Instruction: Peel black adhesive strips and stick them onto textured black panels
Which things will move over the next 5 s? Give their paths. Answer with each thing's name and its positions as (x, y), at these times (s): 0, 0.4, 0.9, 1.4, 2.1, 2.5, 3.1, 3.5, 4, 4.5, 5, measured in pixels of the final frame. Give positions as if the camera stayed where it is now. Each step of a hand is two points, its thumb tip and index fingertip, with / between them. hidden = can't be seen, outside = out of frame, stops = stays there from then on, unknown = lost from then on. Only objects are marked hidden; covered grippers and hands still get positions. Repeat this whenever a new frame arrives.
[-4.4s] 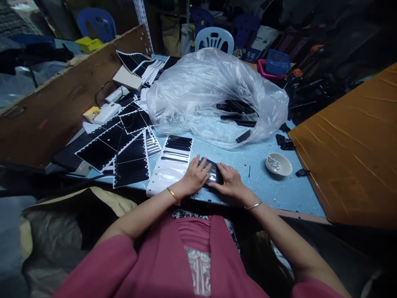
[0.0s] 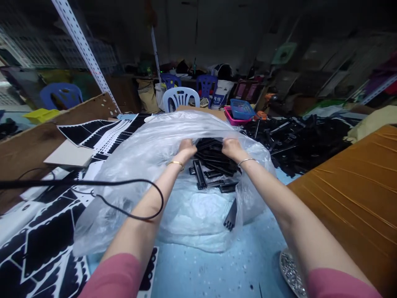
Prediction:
textured black panel: hidden hidden hidden (205, 240) outside outside outside outside outside outside outside
textured black panel: hidden hidden hidden (205, 226) outside outside outside outside outside outside outside
textured black panel: hidden hidden hidden hidden (180, 249) outside outside outside stops

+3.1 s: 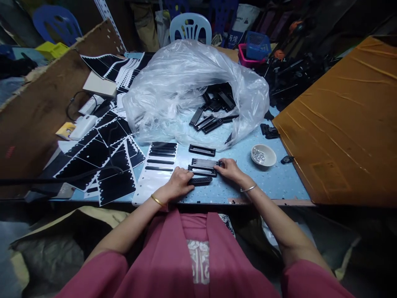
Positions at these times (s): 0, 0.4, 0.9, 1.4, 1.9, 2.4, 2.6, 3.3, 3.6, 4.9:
textured black panel: (202, 151) (202, 151) (202, 151) (202, 151) (202, 151) (202, 151) (202, 151) (201, 149) (202, 149) (199, 163)
left hand: (192, 185)/(190, 181) (192, 172)/(188, 169) (191, 174)/(189, 168) (186, 174)/(187, 172) (191, 169)/(192, 164) (187, 163)/(187, 169) (184, 163)/(185, 165) (195, 186)/(196, 168) (190, 159)/(195, 147) (196, 167)/(196, 159)
right hand: (214, 166)/(218, 166) (215, 167)/(215, 163) (217, 167)/(216, 163) (215, 176)/(213, 172) (213, 175)/(214, 167) (207, 173)/(206, 171) (209, 173)/(209, 169) (212, 161)/(212, 155) (214, 155)/(210, 153) (214, 144)/(210, 143)

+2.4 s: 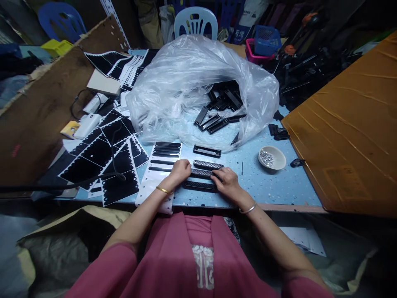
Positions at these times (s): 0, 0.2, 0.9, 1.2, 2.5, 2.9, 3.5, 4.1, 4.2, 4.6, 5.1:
textured black panel: (207, 151) (207, 151) (207, 150) (208, 150) (204, 166) stops
textured black panel: hidden hidden hidden hidden (217, 125) (216, 126) (215, 158) (206, 203) (205, 203) (203, 191) (202, 186)
left hand: (191, 164)/(191, 170) (189, 164)/(190, 166) (200, 189)/(200, 170) (194, 160)/(200, 148) (201, 170)/(202, 161) (201, 191)/(205, 167) (203, 189)/(206, 164) (191, 203)/(194, 199) (190, 203)/(195, 199) (188, 194)/(192, 187) (190, 188)/(186, 172)
right hand: (212, 176)/(211, 173) (215, 175)/(215, 171) (218, 162)/(217, 157) (219, 157)/(215, 154) (220, 145)/(215, 143) (221, 128)/(220, 128) (220, 161)/(216, 156) (217, 200)/(219, 206) (217, 203)/(219, 208) (215, 194)/(215, 189) (219, 188)/(221, 185)

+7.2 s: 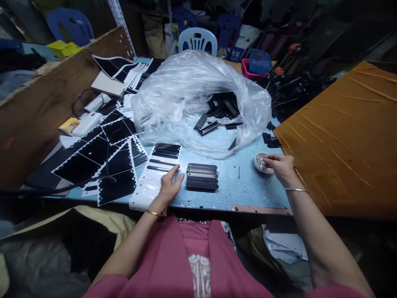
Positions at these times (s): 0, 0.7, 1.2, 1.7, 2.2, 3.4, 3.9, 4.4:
left hand: (183, 174)/(181, 165) (191, 179)/(198, 171) (193, 173)/(201, 169) (193, 174)/(203, 167) (192, 175)/(203, 167) (190, 175)/(202, 167) (190, 175)/(202, 167) (190, 175)/(200, 164)
right hand: (260, 159)/(261, 160) (203, 174)/(201, 172) (212, 167)/(208, 167) (217, 177)/(207, 169) (218, 178)/(208, 169) (222, 176)/(213, 166) (215, 172)/(212, 169) (212, 168)/(210, 169)

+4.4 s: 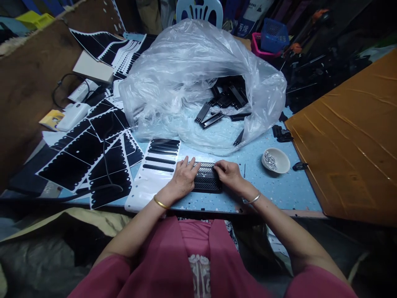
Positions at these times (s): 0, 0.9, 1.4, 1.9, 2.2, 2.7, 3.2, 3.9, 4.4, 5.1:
left hand: (190, 176)/(201, 163) (189, 175)/(200, 164) (179, 175)/(193, 163) (180, 175)/(192, 164) (179, 175)/(191, 163) (180, 171)/(192, 164) (173, 174)/(191, 164) (184, 173)/(192, 168) (201, 173)/(202, 175) (192, 177)/(200, 171)
right hand: (215, 167)/(213, 168) (228, 177)/(219, 166) (229, 178)/(219, 166) (229, 178)/(218, 166) (229, 178)/(219, 166) (228, 178)/(218, 166) (228, 178)/(218, 166) (219, 172)/(213, 170) (208, 174)/(205, 176) (217, 173)/(213, 172)

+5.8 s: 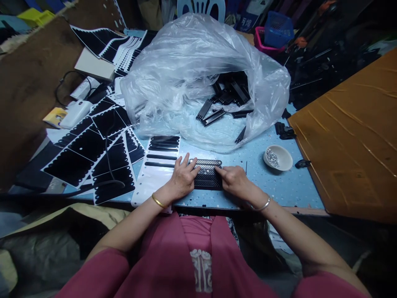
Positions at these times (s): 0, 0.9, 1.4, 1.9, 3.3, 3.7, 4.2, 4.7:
left hand: (191, 176)/(202, 168) (180, 177)/(192, 167) (179, 175)/(191, 168) (175, 176)/(191, 167) (182, 177)/(194, 168) (188, 183)/(200, 173) (183, 183)/(199, 172) (180, 183)/(196, 173)
right hand: (224, 176)/(215, 168) (230, 179)/(220, 170) (228, 176)/(219, 169) (229, 179)/(219, 169) (224, 178)/(213, 170) (220, 181)/(208, 170) (232, 185)/(221, 172) (234, 185)/(221, 174)

